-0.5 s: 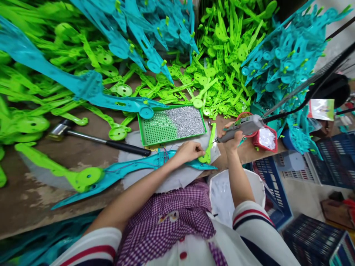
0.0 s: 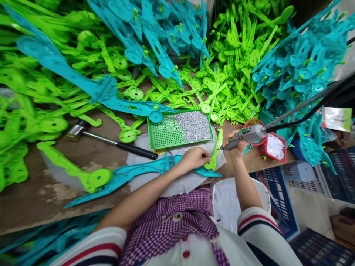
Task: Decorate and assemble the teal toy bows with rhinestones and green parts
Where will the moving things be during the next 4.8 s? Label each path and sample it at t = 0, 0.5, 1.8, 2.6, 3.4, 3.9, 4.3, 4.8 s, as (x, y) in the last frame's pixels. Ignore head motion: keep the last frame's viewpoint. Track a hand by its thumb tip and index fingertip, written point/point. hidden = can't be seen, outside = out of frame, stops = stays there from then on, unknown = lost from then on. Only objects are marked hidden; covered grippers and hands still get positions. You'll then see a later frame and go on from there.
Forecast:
gray electric screwdriver: (248, 136) (196, 99) (253, 172) (249, 170) (202, 98) outside stops
left hand: (210, 160)/(209, 159) (207, 160)/(206, 158) (210, 160)/(209, 159) (211, 161)/(209, 160) (165, 156)/(177, 153) (171, 162)/(176, 152) (165, 176)/(168, 169) (185, 161)/(180, 152)
right hand: (245, 144)/(232, 139) (176, 104)/(173, 107) (250, 183)/(231, 163) (240, 180)/(224, 160) (185, 126)/(192, 118) (184, 171)/(181, 166) (166, 194)/(167, 183) (161, 193)/(161, 184)

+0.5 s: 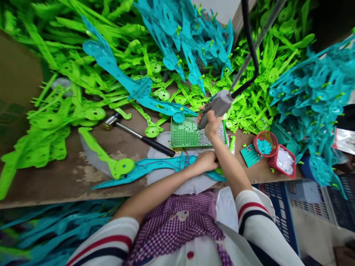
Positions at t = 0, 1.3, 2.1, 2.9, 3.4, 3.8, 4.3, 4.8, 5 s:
gray electric screwdriver: (217, 106) (274, 179) (267, 178) (225, 106) (32, 43) stops
teal bow half with green arms: (171, 163) (171, 163) (174, 164) (179, 163) (181, 167) (177, 165) (172, 167) stops
left hand: (220, 164)/(218, 163) (223, 164)/(221, 164) (223, 166)/(221, 165) (184, 155)/(193, 154) (190, 161)/(194, 152) (184, 173)/(185, 168) (203, 162)/(198, 152) (206, 178)/(209, 155) (199, 164)/(205, 155)
right hand: (207, 110)/(200, 111) (271, 189)/(250, 168) (258, 186)/(240, 166) (220, 130)/(222, 123) (204, 171)/(201, 165) (183, 190)/(184, 180) (177, 189)/(177, 181) (175, 192)/(175, 189) (176, 192)/(174, 186)

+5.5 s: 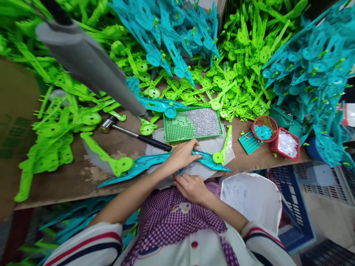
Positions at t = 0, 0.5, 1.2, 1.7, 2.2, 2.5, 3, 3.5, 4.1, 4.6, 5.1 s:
left hand: (198, 153)/(198, 146) (193, 149)/(200, 143) (185, 158)/(194, 160) (185, 158)/(193, 158) (184, 158)/(188, 158) (185, 156)/(188, 156) (185, 155)/(186, 155) (183, 155)/(185, 156) (183, 164)/(183, 162) (187, 161)/(189, 163) (185, 156)/(185, 157)
right hand: (176, 184)/(174, 178) (180, 184)/(177, 176) (202, 171)/(201, 162) (209, 164)/(208, 158) (184, 187)/(184, 174) (181, 182)/(184, 174) (186, 178)/(187, 174) (198, 155)/(195, 154) (185, 146)/(183, 147) (184, 144)/(178, 145) (179, 176)/(176, 169)

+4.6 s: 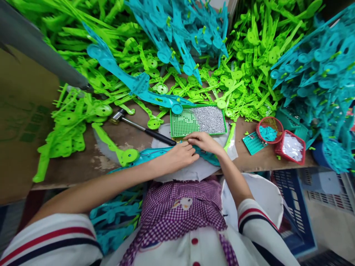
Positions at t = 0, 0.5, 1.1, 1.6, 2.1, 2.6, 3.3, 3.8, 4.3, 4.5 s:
left hand: (191, 156)/(192, 158) (189, 152)/(189, 153) (187, 151)/(191, 150) (190, 150)/(190, 151) (192, 149)/(192, 149) (192, 148)/(191, 149) (191, 149)/(192, 149) (189, 147)/(190, 147) stops
right hand: (189, 140)/(184, 141) (182, 170)/(180, 163) (192, 143)/(192, 145) (197, 140)/(194, 138) (194, 159)/(198, 147) (192, 155)/(192, 151) (192, 156)/(194, 155) (196, 154)/(198, 149) (198, 144)/(198, 142) (198, 130)/(194, 128)

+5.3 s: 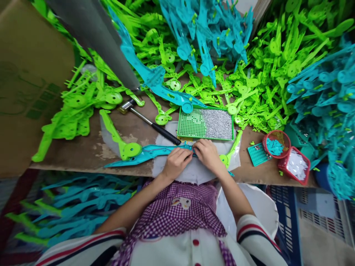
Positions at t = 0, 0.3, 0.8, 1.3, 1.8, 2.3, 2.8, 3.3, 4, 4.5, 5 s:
left hand: (192, 155)/(193, 155) (193, 155)/(194, 155) (193, 155)/(195, 155) (191, 158)/(197, 155) (194, 152)/(194, 152) (194, 151)/(196, 153) (194, 154)/(197, 154) (195, 153)/(198, 150) (192, 154)/(203, 151) stops
right hand: (194, 148)/(193, 148) (195, 147)/(194, 148) (195, 147)/(195, 149) (195, 147)/(195, 149) (196, 148)/(195, 149) (230, 142)/(227, 137) (209, 153)/(208, 153) (209, 151)/(208, 152) (209, 149)/(208, 151) (208, 156)/(208, 154) (210, 157)/(207, 155)

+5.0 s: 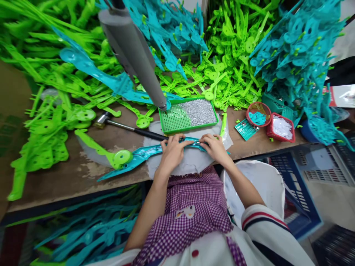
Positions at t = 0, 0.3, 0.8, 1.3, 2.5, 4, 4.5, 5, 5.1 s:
teal bow half with green arms: (172, 146) (172, 146) (172, 146) (172, 147) (165, 147) (161, 148) (166, 152) stops
plain teal bow half: (121, 85) (121, 85) (121, 85) (121, 85) (118, 89) (191, 135) (175, 143) stops
left hand: (184, 145)/(193, 142) (184, 145)/(193, 141) (184, 146)/(193, 141) (183, 146)/(193, 141) (178, 149)/(188, 144) (185, 153)/(187, 144) (184, 157)/(187, 144) (187, 158)/(185, 145) (190, 158)/(185, 145)
right hand: (200, 144)/(198, 143) (202, 144)/(197, 142) (203, 143)/(198, 139) (199, 146)/(196, 137) (163, 95)/(165, 87) (237, 154)/(231, 146) (219, 150)/(211, 143) stops

